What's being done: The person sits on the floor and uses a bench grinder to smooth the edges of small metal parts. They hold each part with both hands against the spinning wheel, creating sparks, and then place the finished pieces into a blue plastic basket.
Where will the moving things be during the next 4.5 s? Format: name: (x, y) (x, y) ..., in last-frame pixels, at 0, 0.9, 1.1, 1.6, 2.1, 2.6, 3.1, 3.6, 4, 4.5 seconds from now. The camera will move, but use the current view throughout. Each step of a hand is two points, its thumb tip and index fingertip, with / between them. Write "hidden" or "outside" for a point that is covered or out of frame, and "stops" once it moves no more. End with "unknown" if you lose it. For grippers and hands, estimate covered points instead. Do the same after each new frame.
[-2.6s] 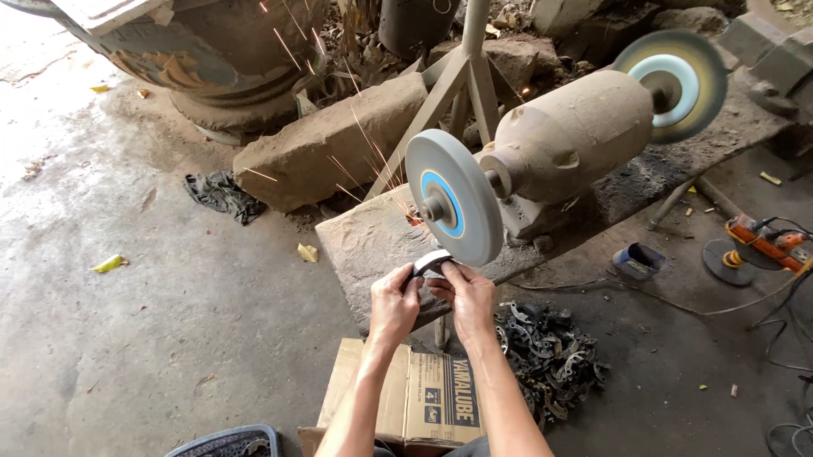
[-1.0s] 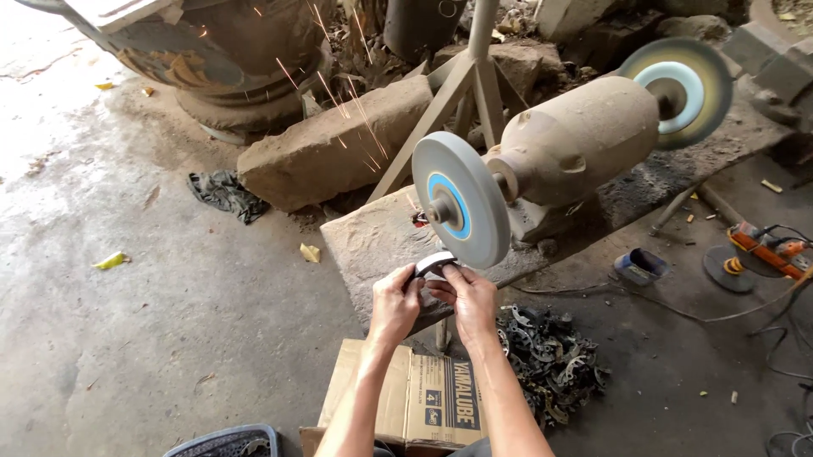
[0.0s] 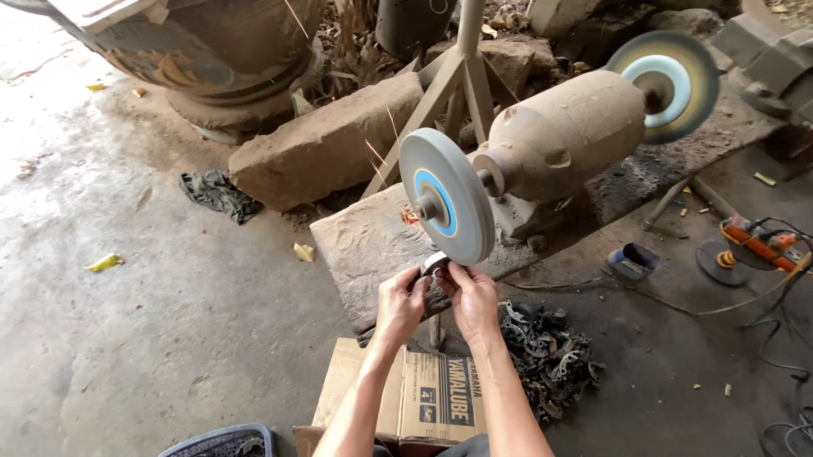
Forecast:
curved metal clutch shoe: (433, 264) (441, 267) (446, 269) (451, 272) (442, 266) (463, 273) (448, 273) (462, 267) (450, 269) (450, 266)
left hand: (429, 279)/(430, 276) (433, 279)/(432, 270) (441, 272)/(444, 267) (450, 268)/(451, 263) (441, 278)/(439, 269) (464, 274)/(466, 276) (443, 285)/(441, 275) (446, 268)/(451, 272) (445, 284)/(450, 294) (438, 281)/(436, 267)
right hand: (454, 262)/(453, 258) (462, 266)/(460, 263) (472, 260)/(471, 260) (479, 259)/(477, 258) (467, 260)/(463, 259) (487, 255)/(487, 259) (471, 267)/(467, 269) (478, 269)/(474, 269) (465, 263)/(464, 262) (467, 269)/(465, 266)

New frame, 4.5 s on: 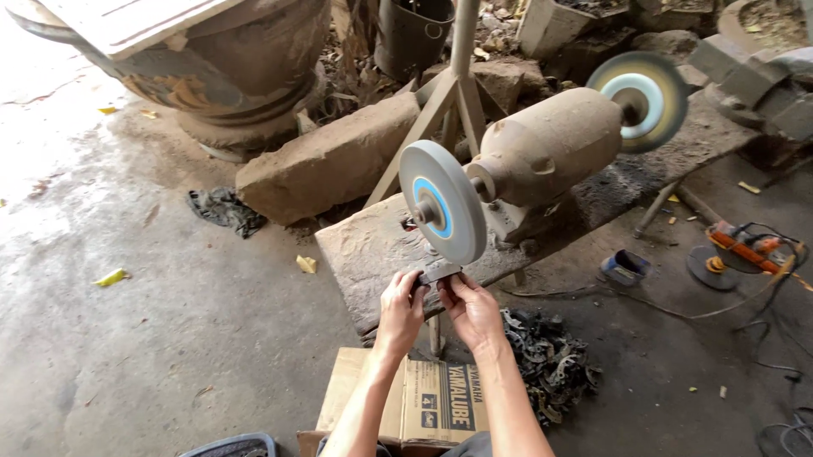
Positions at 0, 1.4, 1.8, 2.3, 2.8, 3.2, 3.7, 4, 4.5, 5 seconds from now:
curved metal clutch shoe: (438, 273) (416, 310) (390, 368) (393, 356) (440, 277) (422, 275) (428, 266) stops
left hand: (426, 286)/(425, 273) (411, 344)/(412, 318) (392, 410)/(394, 379) (386, 394)/(393, 365) (428, 291)/(430, 297) (415, 289)/(417, 286) (424, 280)/(424, 277) stops
right hand: (455, 276)/(454, 273) (426, 299)/(420, 296) (399, 355)/(390, 348) (406, 341)/(393, 340) (458, 277)/(457, 278) (437, 275)/(437, 274) (442, 266)/(442, 267) stops

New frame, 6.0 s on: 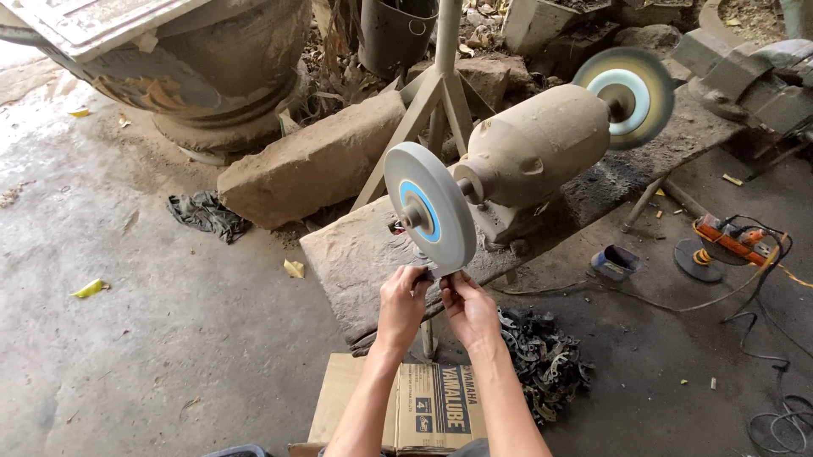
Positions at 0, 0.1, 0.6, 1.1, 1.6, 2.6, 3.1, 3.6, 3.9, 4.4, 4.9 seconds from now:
curved metal clutch shoe: (436, 274) (436, 274) (407, 309) outside (259, 454) hidden hidden hidden hidden hidden hidden
curved metal clutch shoe: hidden hidden hidden hidden hidden hidden (562, 355) (564, 338) (511, 300) (465, 276) (447, 269)
left hand: (431, 281)/(429, 270) (429, 283)/(427, 272) (405, 340)/(403, 318) outside outside unknown
right hand: (458, 274)/(457, 272) (457, 273)/(456, 271) (413, 299)/(412, 295) (406, 401)/(395, 386) (525, 405)/(515, 399) (556, 388)/(558, 385) (557, 362)/(566, 363) (562, 349)/(563, 328) (511, 298)/(507, 296) (477, 272)/(476, 269) (470, 267)/(466, 263)

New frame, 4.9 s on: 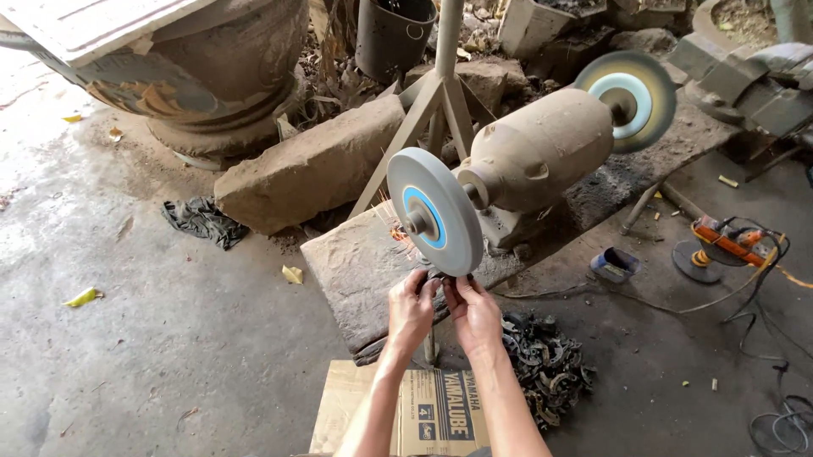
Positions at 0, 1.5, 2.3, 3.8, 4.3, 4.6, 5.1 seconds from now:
left hand: (435, 276)/(437, 274) (440, 284)/(437, 280) (438, 287)/(437, 285) (431, 292)/(430, 291) (421, 297)/(422, 292) (424, 296)/(423, 287) (433, 287)/(433, 283)
right hand: (463, 274)/(459, 270) (462, 273)/(460, 269) (459, 269)/(459, 266) (449, 272)/(447, 268) (443, 274)/(441, 271) (452, 278)/(448, 275) (458, 272)/(455, 270)

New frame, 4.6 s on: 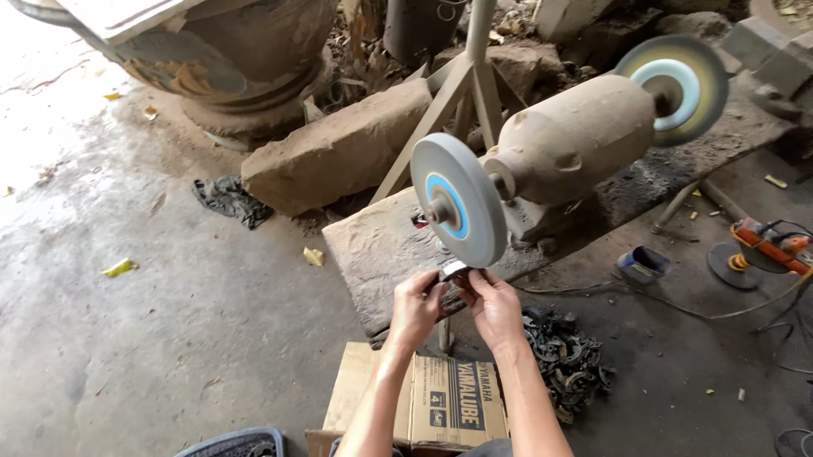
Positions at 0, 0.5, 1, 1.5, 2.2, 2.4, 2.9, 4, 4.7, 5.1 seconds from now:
curved metal clutch shoe: (455, 272) (456, 271) (459, 270) (446, 268) (454, 268) (459, 273) (448, 271) stops
right hand: (474, 269)/(471, 265) (481, 263)/(477, 260) (483, 263)/(483, 262) (461, 267)/(459, 263) (468, 263)/(464, 264) (475, 258)/(470, 263) (465, 268)/(464, 270) (456, 264)/(455, 266) stops

